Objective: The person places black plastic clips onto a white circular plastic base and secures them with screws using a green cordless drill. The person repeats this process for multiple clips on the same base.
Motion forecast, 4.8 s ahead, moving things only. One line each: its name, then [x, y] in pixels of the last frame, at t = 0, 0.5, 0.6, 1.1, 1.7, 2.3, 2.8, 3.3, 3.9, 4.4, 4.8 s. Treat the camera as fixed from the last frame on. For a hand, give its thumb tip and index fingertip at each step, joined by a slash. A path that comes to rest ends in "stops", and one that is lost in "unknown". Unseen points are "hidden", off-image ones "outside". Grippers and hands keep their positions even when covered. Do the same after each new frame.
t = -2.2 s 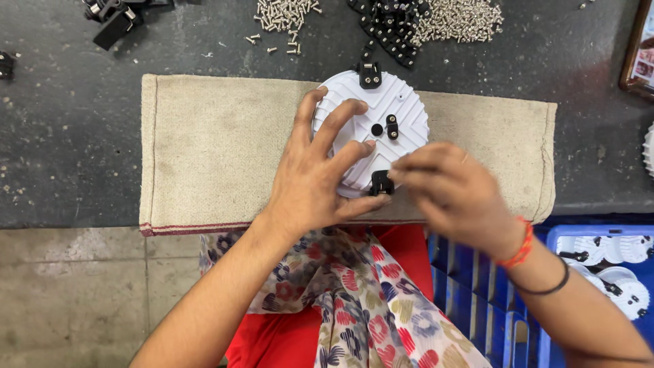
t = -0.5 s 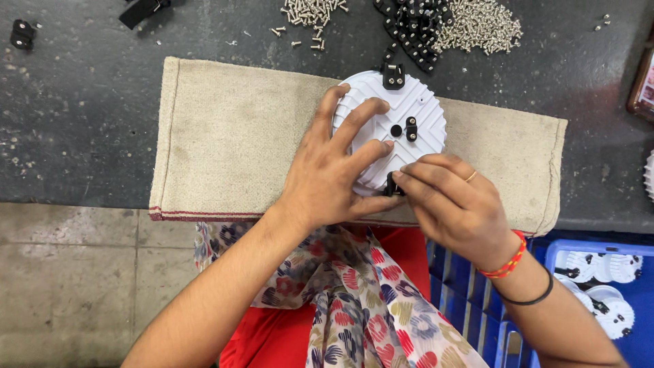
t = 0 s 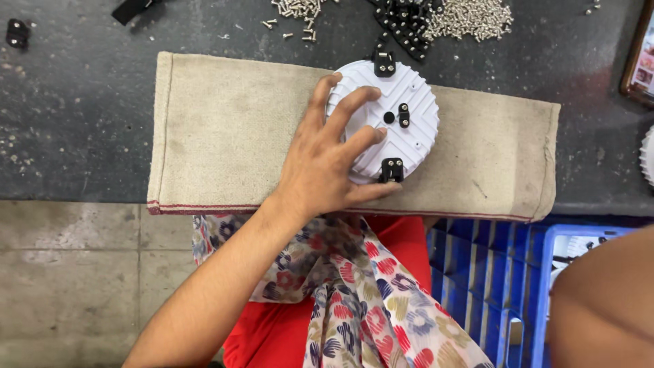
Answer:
white round plastic base: [382, 122] [386, 122] [388, 123] [386, 125] [376, 117] [371, 120] [366, 114] [374, 122] [370, 119] [370, 117] [421, 131]
green electric screwdriver: hidden [559, 161] [556, 161] [553, 166] [559, 159] [545, 152] [554, 163] [558, 140] [544, 150] [552, 142] [651, 88]
left hand: [391, 183]/[379, 136] [401, 181]/[388, 135] [404, 181]/[390, 135] [410, 181]/[392, 141] [403, 179]/[388, 137] [404, 180]/[387, 141] [399, 179]/[380, 140] [396, 179]/[375, 132] [399, 180]/[375, 136] [403, 181]/[372, 102] [360, 154]/[324, 92]

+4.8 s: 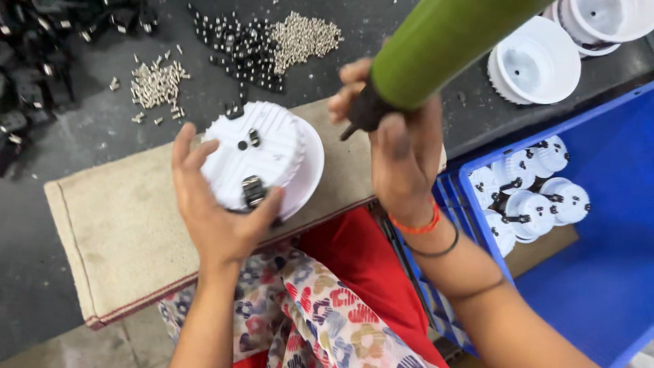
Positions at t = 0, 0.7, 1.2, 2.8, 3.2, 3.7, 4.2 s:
white round plastic base: [260, 162] [532, 88] [559, 51] [518, 65] stops
white round plastic base: hidden hidden hidden outside [254, 140] [291, 184] [287, 173]
green electric screwdriver: [434, 46] hidden hidden outside outside outside [418, 55]
left hand: [274, 187]/[217, 151] [360, 266]/[371, 255] [380, 290]/[383, 288] outside [189, 143]/[210, 127] [312, 239]/[248, 181] [310, 211]/[258, 142]
right hand: [394, 130]/[388, 74] [557, 105]/[565, 92] [610, 45]/[595, 49] [401, 92]/[397, 98] outside outside [390, 23]/outside

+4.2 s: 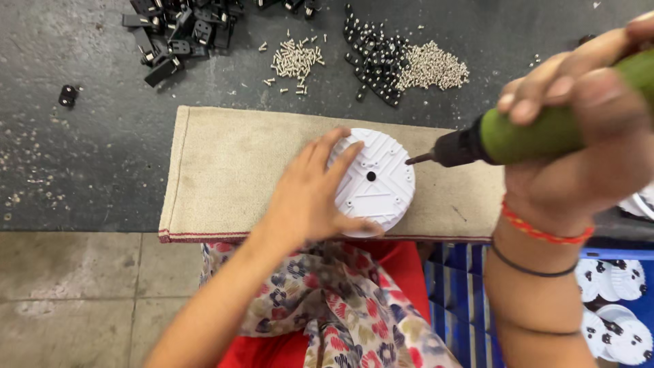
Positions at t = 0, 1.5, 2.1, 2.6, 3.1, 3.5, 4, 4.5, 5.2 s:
green electric screwdriver: [547, 125] [511, 129] [542, 136] [524, 119] [521, 116] [521, 111] [520, 112] [516, 107] [563, 96]
small black two-screw clamp: hidden [346, 80] [378, 163] [377, 163] [377, 164] [378, 165] [377, 164] [377, 164] [383, 158]
left hand: [370, 225]/[353, 143] [346, 83]/[346, 75] [375, 169]/[374, 161] [360, 177]/[374, 164] [370, 171]/[366, 171] [370, 172]/[368, 170] [347, 161]/[344, 135] [348, 163]/[344, 137] [388, 209]/[379, 127]
right hand: [559, 88]/[579, 68] [458, 106]/[490, 93] [542, 110]/[569, 104] [508, 88]/[526, 86] [481, 95]/[507, 89] [464, 100]/[490, 91] [492, 88]/[517, 84] [484, 93]/[506, 78] [569, 69]/[585, 57]

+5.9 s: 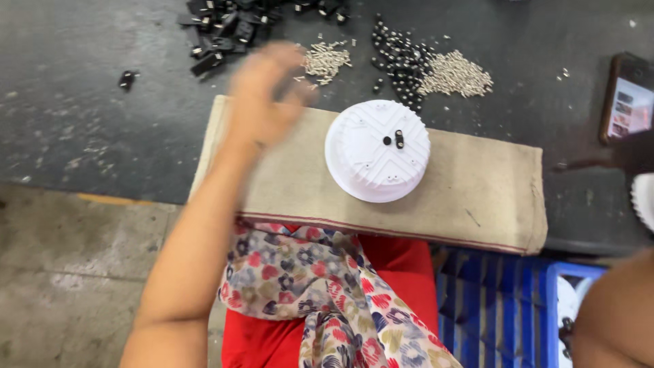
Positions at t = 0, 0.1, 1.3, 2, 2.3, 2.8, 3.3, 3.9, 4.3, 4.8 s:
green electric screwdriver: [636, 153] [629, 153] [554, 150] [439, 83] [467, 63] hidden hidden [511, 61] [511, 61] hidden
black plastic spring clip: hidden hidden [224, 73] [265, 146] [284, 180] [314, 235] [360, 261] [345, 289] [350, 279] [312, 185]
left hand: [304, 99]/[302, 69] [243, 67]/[233, 40] [234, 75]/[223, 66] [261, 120]/[259, 106] [258, 147]/[253, 140] [289, 216]/[308, 218] [348, 284]/[368, 254] [322, 310]/[343, 281] [344, 299]/[348, 277] [318, 197]/[313, 190]

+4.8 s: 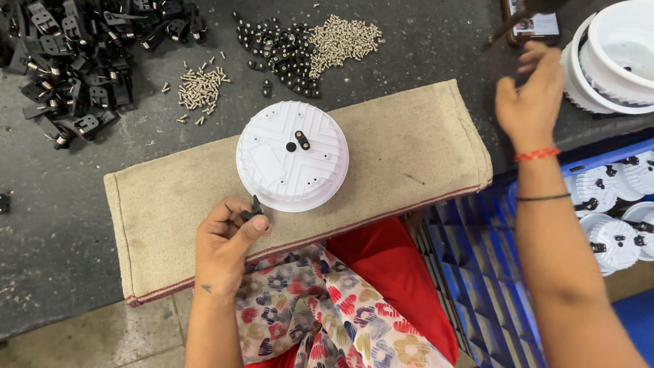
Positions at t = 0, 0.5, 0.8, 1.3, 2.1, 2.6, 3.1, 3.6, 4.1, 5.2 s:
black plastic spring clip: [252, 212] [257, 212] [299, 232] [341, 269] [325, 188] [327, 200] [323, 189] [327, 190] stops
left hand: [263, 221]/[256, 216] [270, 221]/[259, 215] [301, 246]/[298, 235] [341, 282]/[341, 270] [329, 192]/[285, 190] [329, 204]/[327, 226] [327, 196]/[341, 221] [328, 200]/[341, 221] [332, 197]/[342, 227] [333, 197]/[342, 224]
right hand: [514, 81]/[528, 48] [530, 46]/[552, 10] [363, 237]/[357, 183] [346, 301]/[350, 261] [335, 213]/[350, 210] [338, 235]/[352, 227] [362, 48]/[368, 46] [368, 60]/[366, 54] [363, 118]/[359, 112] [383, 56]/[374, 49]

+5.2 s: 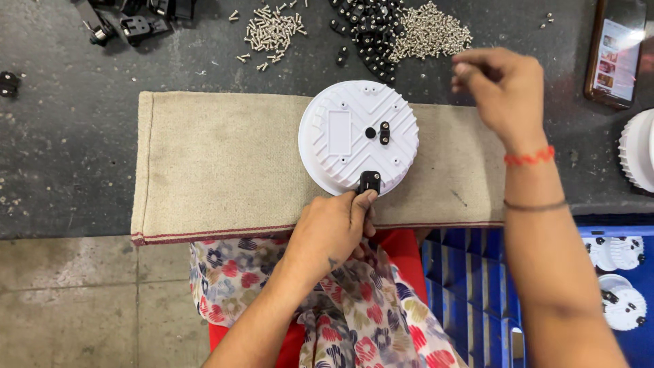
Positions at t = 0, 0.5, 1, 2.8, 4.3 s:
white round plastic base: [359, 139] [360, 138] [357, 138] [363, 126] [359, 130]
green electric screwdriver: hidden hidden hidden [521, 123] [524, 152]
black plastic spring clip: [369, 183] [367, 185] [372, 183] [395, 166] [390, 177]
left hand: [370, 192]/[367, 221] [368, 194]/[364, 226] [370, 192]/[368, 222] [386, 183]/[386, 201] [386, 191]/[380, 211]
right hand: [460, 64]/[454, 54] [439, 58]/[443, 53] [396, 180]/[394, 168] [538, 136]/[563, 109] [544, 128]/[580, 104]

